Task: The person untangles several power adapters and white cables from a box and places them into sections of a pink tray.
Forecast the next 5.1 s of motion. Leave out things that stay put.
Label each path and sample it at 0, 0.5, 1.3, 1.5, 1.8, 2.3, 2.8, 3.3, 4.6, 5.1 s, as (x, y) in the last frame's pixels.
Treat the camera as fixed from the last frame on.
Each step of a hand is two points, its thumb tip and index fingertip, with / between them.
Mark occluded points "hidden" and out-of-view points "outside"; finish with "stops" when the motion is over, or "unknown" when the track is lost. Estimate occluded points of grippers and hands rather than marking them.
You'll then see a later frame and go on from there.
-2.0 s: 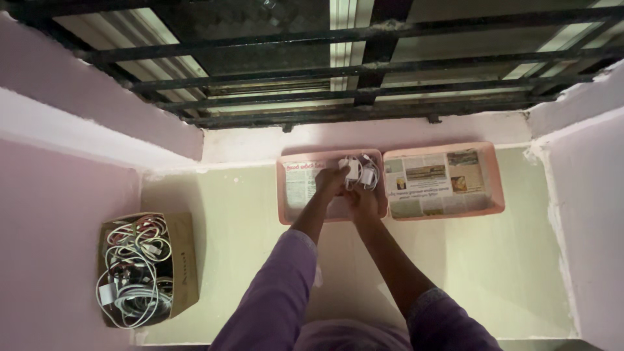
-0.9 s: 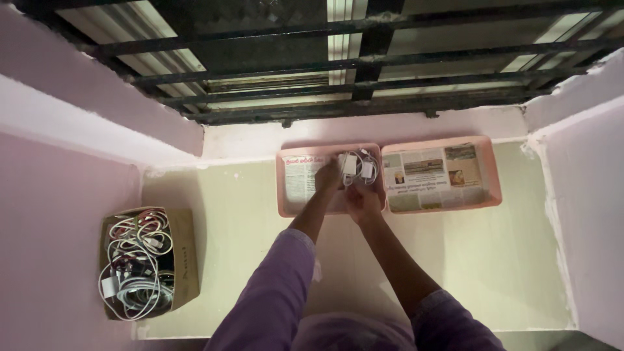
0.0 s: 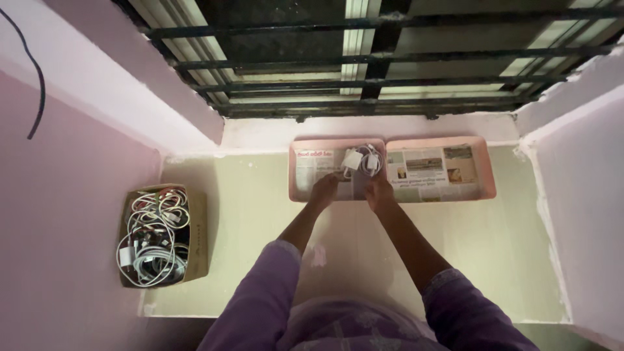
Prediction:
square white charger with coiled cable: (352, 159) (347, 161) (350, 162) (353, 163) (353, 161) (356, 161) (354, 162) (356, 163) (340, 170) (340, 170)
small white charger with coiled cable: (371, 161) (365, 161) hidden hidden hidden hidden hidden hidden (356, 174) (356, 174)
left hand: (339, 178)/(340, 176) (344, 165)/(342, 164) (351, 169)/(345, 174) (347, 166)/(346, 170) (348, 164)/(348, 171) (351, 165)/(351, 172) (348, 174)/(349, 170) (345, 167)/(342, 169) (286, 233)/(273, 208) (125, 273)/(124, 263)
right hand: (364, 174)/(369, 155) (372, 161)/(372, 156) (363, 156)/(369, 153) (364, 162)/(369, 160) (365, 168)/(365, 160) (359, 170)/(361, 153) (368, 168)/(365, 162) (371, 175)/(365, 157) (305, 225)/(294, 196) (173, 259)/(146, 244)

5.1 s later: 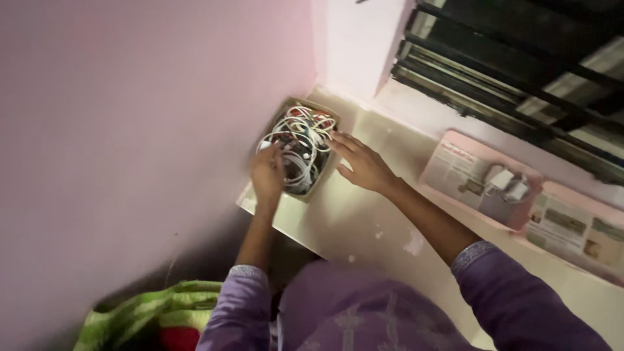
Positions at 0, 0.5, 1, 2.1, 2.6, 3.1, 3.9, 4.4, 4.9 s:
white charger with long white cable: (265, 147) (266, 150) (269, 149) (283, 93) (342, 52) (360, 125) (387, 134) (397, 78) (398, 99)
left hand: (283, 155)/(284, 146) (263, 151)/(254, 143) (267, 148)/(261, 141) (288, 71)/(293, 76) (368, 49)/(385, 5) (375, 99)/(366, 102) (401, 111)/(399, 138) (387, 65)/(385, 66) (385, 89)/(388, 89)
right hand: (339, 166)/(329, 140) (315, 160)/(305, 140) (306, 158)/(296, 141) (306, 107)/(342, 77) (381, 19)/outside (460, 54)/(450, 46) (438, 103)/(430, 91) (397, 148)/(391, 136) (415, 157)/(410, 148)

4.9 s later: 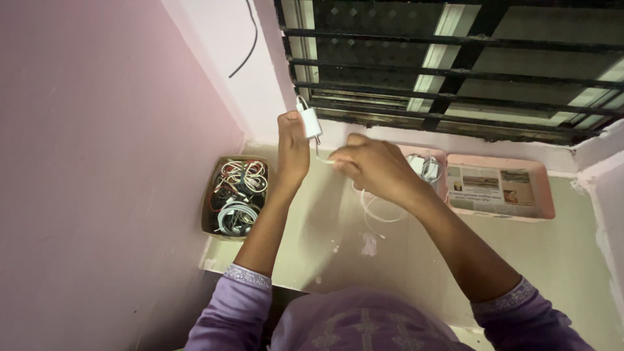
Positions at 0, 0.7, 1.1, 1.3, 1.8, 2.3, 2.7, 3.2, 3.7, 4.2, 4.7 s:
white charger with long white cable: (310, 123) (344, 157) (330, 132) (321, 128) (346, 172) (328, 139) (343, 169) (336, 151) (331, 154) (343, 171) (337, 153)
left hand: (298, 119)/(303, 118) (328, 138)/(337, 140) (312, 123)/(319, 124) (307, 114)/(307, 114) (336, 151)/(339, 154) (312, 127)/(313, 128) (331, 149)/(330, 149) (321, 133)/(331, 136) (312, 143)/(315, 143) (337, 157)/(342, 156) (322, 140)/(322, 141)
right hand: (337, 165)/(332, 159) (356, 118)/(350, 122) (341, 158)/(336, 159) (334, 185)/(327, 175) (361, 143)/(357, 139) (338, 186)/(332, 179) (352, 166)/(353, 159) (354, 161)/(347, 166) (342, 191)/(338, 188) (367, 151)/(360, 152) (345, 206)/(335, 197)

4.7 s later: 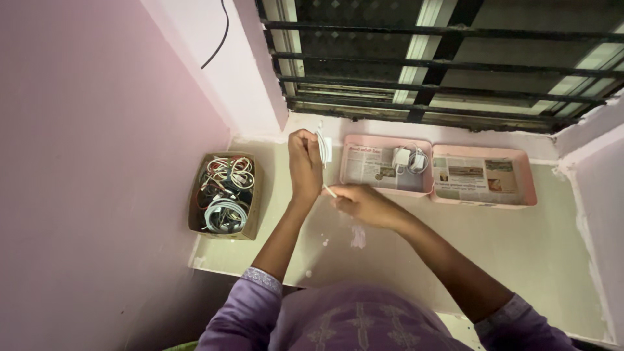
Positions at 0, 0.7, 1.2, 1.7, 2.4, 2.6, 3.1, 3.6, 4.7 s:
white charger with long white cable: (325, 149) (364, 174) (399, 148) (389, 153) (389, 163) (393, 161) (394, 159) stops
left hand: (309, 136)/(310, 137) (356, 158)/(364, 146) (387, 130)/(398, 132) (399, 155)/(387, 137) (397, 170)/(391, 157) (393, 160)/(391, 155) (395, 159)/(400, 160) (383, 171)/(377, 159) (187, 233)/(181, 221)
right hand: (336, 202)/(326, 193) (374, 144)/(367, 147) (412, 135)/(404, 125) (395, 144)/(394, 134) (406, 156)/(404, 146) (411, 160)/(410, 151) (393, 174)/(391, 163) (406, 180)/(405, 159) (226, 214)/(223, 199)

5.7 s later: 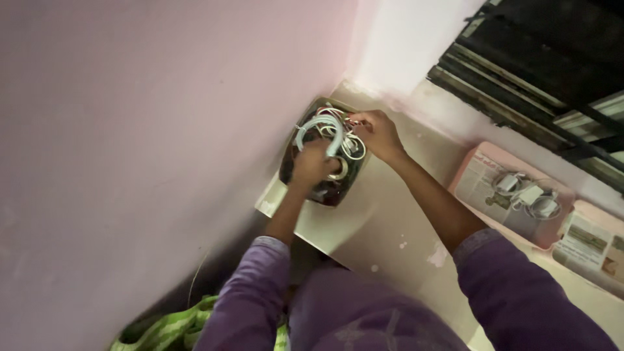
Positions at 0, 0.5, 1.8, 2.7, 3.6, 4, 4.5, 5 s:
coiled light grey cable: (320, 135) (310, 129) (302, 156) (316, 150) stops
black power adapter with cord: hidden hidden (337, 165) (379, 143) (453, 210) (483, 220) (469, 227) (528, 228)
left hand: (334, 165)/(330, 145) (312, 149)/(312, 143) (307, 178)/(307, 172) (368, 155)/(363, 127) (451, 205)/(440, 184) (492, 232)/(471, 196) (468, 239)/(471, 207) (530, 230)/(528, 200)
right hand: (357, 130)/(354, 118) (369, 131)/(365, 125) (336, 180)/(347, 157) (380, 154)/(383, 130) (482, 236)/(484, 189) (521, 234)/(518, 220) outside (547, 256)/(543, 211)

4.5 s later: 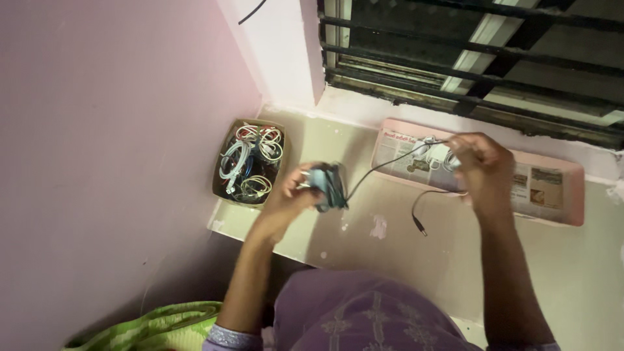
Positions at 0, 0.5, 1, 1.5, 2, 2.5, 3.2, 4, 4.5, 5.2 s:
black power adapter with cord: (328, 186) (342, 169) (326, 176) (338, 196) (336, 125) (359, 167) (350, 140) (367, 205) (355, 160) (372, 172)
left hand: (322, 196)/(321, 168) (340, 170)/(336, 146) (310, 145)/(328, 154) (340, 173)/(323, 171) (310, 106)/(329, 114) (341, 137)/(350, 147) (334, 114)/(337, 132) (375, 175)/(368, 182) (348, 134)/(340, 147) (358, 140)/(371, 157)
right hand: (456, 147)/(452, 148) (378, 189)/(377, 154) (363, 191)/(362, 199) (367, 157)/(371, 162) (353, 194)/(346, 176) (374, 172)/(364, 168) (360, 194)/(352, 182) (390, 167)/(387, 166) (385, 180)/(379, 185) (371, 198)/(364, 194)

